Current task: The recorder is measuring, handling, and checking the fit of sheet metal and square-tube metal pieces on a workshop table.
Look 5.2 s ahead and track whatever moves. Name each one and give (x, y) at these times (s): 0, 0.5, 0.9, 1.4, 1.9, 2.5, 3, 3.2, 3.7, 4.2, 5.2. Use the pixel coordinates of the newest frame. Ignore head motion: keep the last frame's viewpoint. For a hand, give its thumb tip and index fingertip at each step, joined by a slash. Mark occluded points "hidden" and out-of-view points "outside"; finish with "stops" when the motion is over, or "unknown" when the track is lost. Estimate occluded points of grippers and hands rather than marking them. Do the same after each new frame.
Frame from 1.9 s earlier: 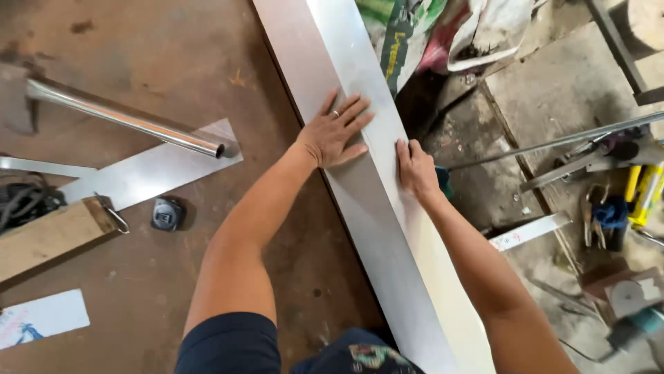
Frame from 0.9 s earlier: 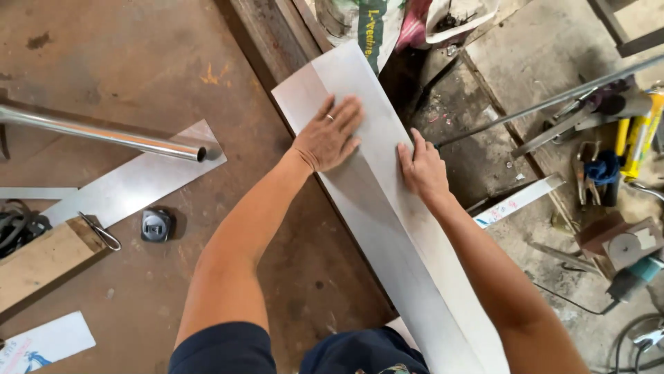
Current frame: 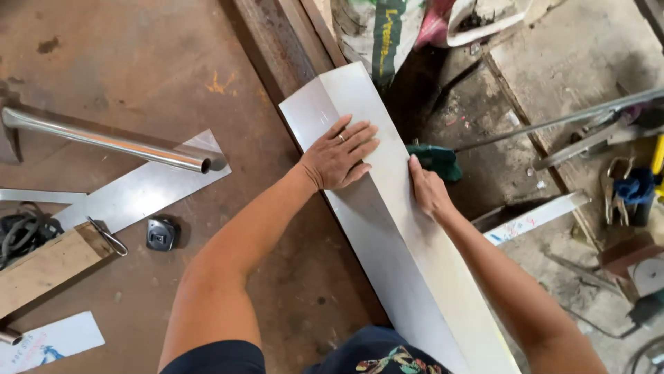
long creased steel sheet: (407, 244) (392, 219) (405, 265) (399, 248) (385, 200) (406, 256) (418, 272) (402, 247) (382, 219) (413, 264) (399, 226)
left hand: (370, 164)/(378, 138) (364, 165)/(369, 135) (356, 169)/(364, 144) (356, 153)/(364, 125) (360, 150)/(363, 118) (370, 173)/(382, 152) (417, 256)/(432, 228) (410, 255)/(422, 224) (408, 249)/(414, 216) (409, 236)/(419, 212) (434, 288)/(445, 263)
right hand: (415, 157)/(409, 172) (406, 161)/(402, 184) (412, 203)/(420, 207) (398, 156)/(399, 177) (399, 154)/(405, 178) (437, 265)/(452, 271) (432, 246)/(448, 252) (429, 228)/(435, 242) (427, 223)/(430, 232) (470, 306)/(474, 314) (449, 244)/(445, 253)

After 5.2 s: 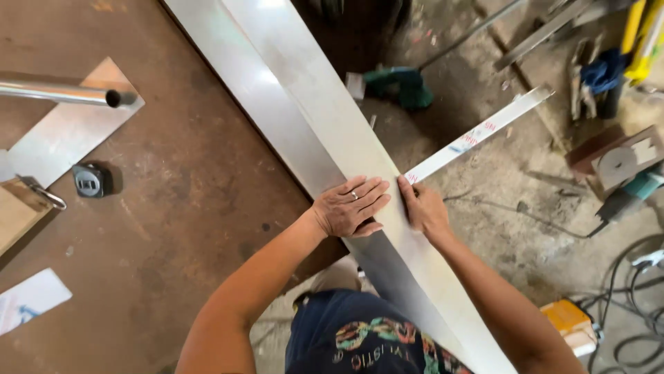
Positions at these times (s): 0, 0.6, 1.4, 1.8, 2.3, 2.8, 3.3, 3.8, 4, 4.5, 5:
long creased steel sheet: (342, 171) (350, 195) (330, 170) (342, 171) (347, 178) (328, 182) (327, 159) (305, 112) (302, 97) (331, 167) (329, 146)
left hand: (380, 226)/(385, 198) (355, 194)/(363, 173) (365, 200)/(369, 169) (362, 191)/(368, 165) (332, 146)/(320, 115) (374, 235)/(378, 206) (372, 223)/(378, 197) (373, 195)/(374, 158) (374, 197)/(375, 162) (404, 262)/(403, 231) (374, 197)/(381, 173)
right hand: (400, 182)/(404, 194) (461, 283)/(474, 297) (398, 183)/(405, 188) (438, 243)/(455, 237) (434, 239)/(450, 252) (424, 228)/(431, 233) (412, 210)/(426, 206) (393, 162)/(401, 171) (395, 165)/(401, 176) (453, 264)/(465, 257) (418, 218)/(438, 233)

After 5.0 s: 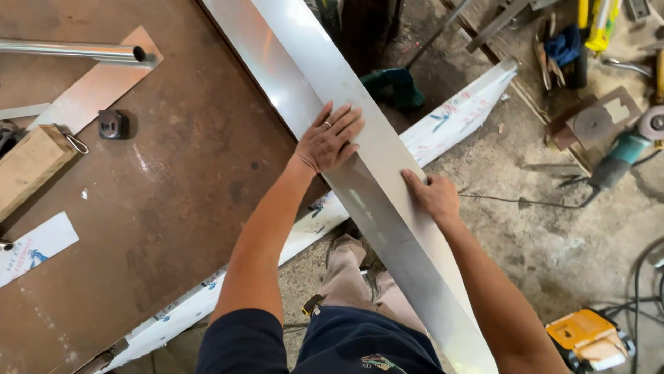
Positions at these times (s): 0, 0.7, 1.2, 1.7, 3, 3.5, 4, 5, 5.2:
long creased steel sheet: (316, 99) (290, 68) (312, 96) (291, 64) (307, 114) (274, 51) (265, 36) (345, 161) (360, 164)
left hand: (357, 145)/(363, 121) (351, 150)/(356, 124) (340, 128)/(341, 103) (343, 124)/(344, 94) (376, 201)/(382, 178) (345, 148)/(350, 115) (347, 143)/(352, 113) (349, 223)/(351, 230) (353, 233)/(360, 232)
right hand: (404, 175)/(426, 195) (405, 161)/(415, 170) (432, 206)/(444, 231) (383, 132)/(397, 144) (418, 210)/(433, 228) (374, 114)/(376, 127) (377, 109)/(381, 127) (432, 210)/(431, 205) (451, 215)/(443, 217)

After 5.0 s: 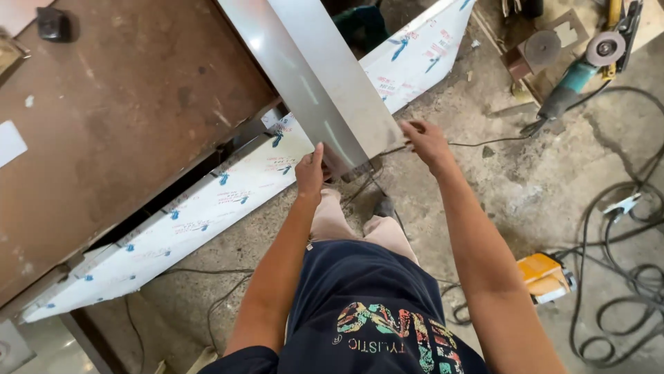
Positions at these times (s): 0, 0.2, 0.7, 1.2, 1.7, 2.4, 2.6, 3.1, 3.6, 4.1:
long creased steel sheet: (311, 73) (327, 77) (327, 77) (336, 71) (331, 81) (333, 85) stops
yellow and black tape measure: (293, 247) (293, 247) (293, 247) hidden hidden hidden hidden (322, 242) (320, 241) (350, 214)
left hand: (319, 146)/(324, 160) (323, 157)/(332, 160) (320, 167)/(324, 168) (333, 142)/(335, 145) (312, 139)/(323, 145) (324, 140)/(326, 141) (325, 144)/(327, 144) (328, 230)/(323, 230) (331, 248)/(327, 244) (344, 216)/(350, 220)
right hand: (402, 126)/(404, 128) (423, 135)/(417, 143) (408, 125)/(396, 133) (394, 111)/(393, 116) (389, 107)/(389, 115) (390, 115)/(390, 114) (393, 119)/(393, 119) (399, 176)/(400, 179) (357, 224)/(358, 216) (361, 240)/(355, 221)

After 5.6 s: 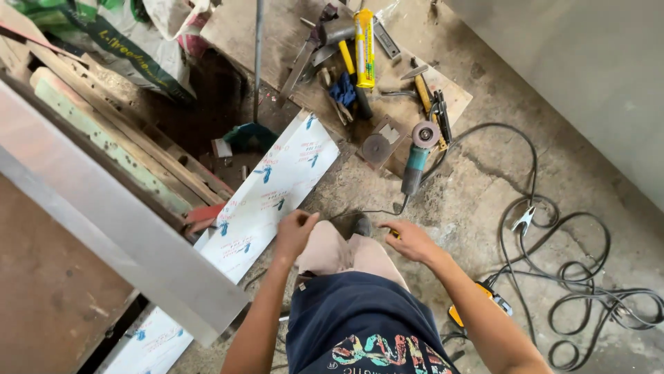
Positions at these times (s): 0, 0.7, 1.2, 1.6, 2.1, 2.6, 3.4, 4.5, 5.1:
long creased steel sheet: (104, 213) (104, 213) (104, 213) (104, 213) (104, 213) (104, 213) (199, 262) (189, 294) (211, 273)
yellow and black tape measure: (394, 233) hidden hidden hidden (426, 257) (353, 277) (320, 274) (285, 277) (310, 257)
steel try square with black handle: (385, 39) (397, 55) (421, 62) (464, 50) (389, 248) (322, 296) (284, 293) (237, 341) (260, 321)
long yellow packet: (364, 49) (364, 49) (396, 100) (318, 105) stops
left hand: (316, 215)/(311, 221) (413, 85)/(385, 85) (428, 106)/(410, 110) (432, 106)/(427, 105) (385, 275)/(374, 254) (242, 333)/(253, 326) (228, 326)/(234, 327) outside/(216, 361) outside/(224, 356)
right hand: (385, 240)/(378, 227) (370, 266)/(361, 263) unknown

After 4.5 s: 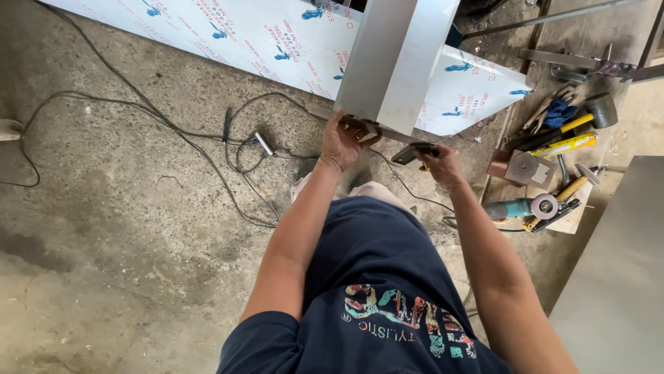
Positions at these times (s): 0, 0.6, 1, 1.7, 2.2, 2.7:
long creased steel sheet: (399, 57) (428, 81) stops
yellow and black tape measure: (425, 162) (439, 181) (437, 224) (387, 223) (393, 186) (418, 168)
steel try square with black handle: (407, 141) (422, 156) (409, 210) (434, 204) (486, 150) (531, 100)
left hand: (344, 110)/(360, 113) (330, 107)/(352, 116) (357, 206)/(340, 201) (380, 216)/(371, 211) (425, 139)/(416, 133) (476, 92)/(466, 91)
right hand: (415, 154)/(415, 149) (430, 169)/(430, 166) (425, 220)/(424, 218) (375, 221)/(396, 212) (387, 172)/(388, 176) (430, 159)/(417, 156)

